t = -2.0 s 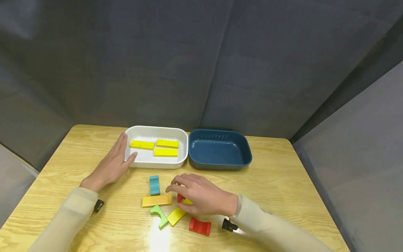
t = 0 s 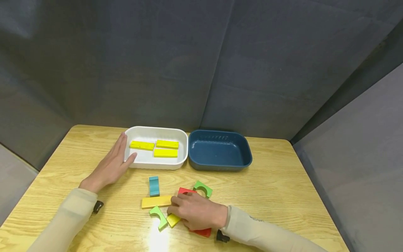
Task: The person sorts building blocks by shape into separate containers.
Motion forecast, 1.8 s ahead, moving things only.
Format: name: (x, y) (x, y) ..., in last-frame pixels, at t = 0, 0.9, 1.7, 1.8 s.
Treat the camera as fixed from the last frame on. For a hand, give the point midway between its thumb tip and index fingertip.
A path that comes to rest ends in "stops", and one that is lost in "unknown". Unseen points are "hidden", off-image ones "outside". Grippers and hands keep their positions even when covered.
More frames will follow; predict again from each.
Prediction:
yellow rectangular block: (178, 215) (178, 213) (179, 194) (178, 188)
right hand: (181, 212) (183, 208) (184, 192) (183, 187)

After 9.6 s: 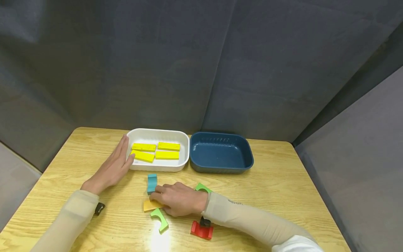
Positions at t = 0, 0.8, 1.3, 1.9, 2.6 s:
orange rectangular block: (156, 204) (158, 202) (159, 201) (160, 192) (164, 166)
right hand: (163, 202) (167, 199) (169, 197) (171, 189) (172, 165)

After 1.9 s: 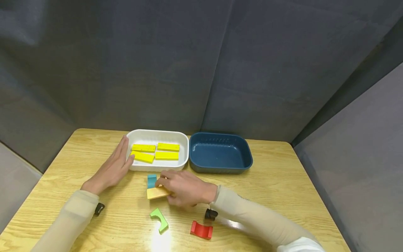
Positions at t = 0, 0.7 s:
orange rectangular block: (160, 192) (163, 167)
right hand: (170, 189) (172, 166)

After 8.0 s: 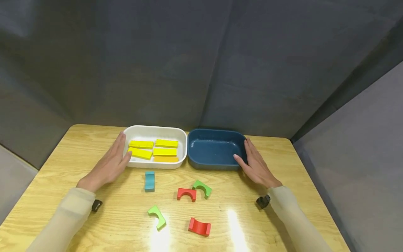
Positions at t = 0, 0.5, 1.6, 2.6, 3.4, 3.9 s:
left hand: (136, 143) (137, 143) (154, 169) (158, 178) stops

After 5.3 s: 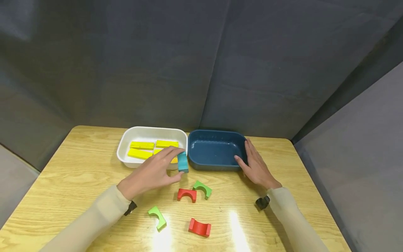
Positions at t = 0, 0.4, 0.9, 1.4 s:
teal arch block: (183, 162) (195, 155) (204, 148) hidden
left hand: (190, 161) (202, 155) (211, 147) unknown

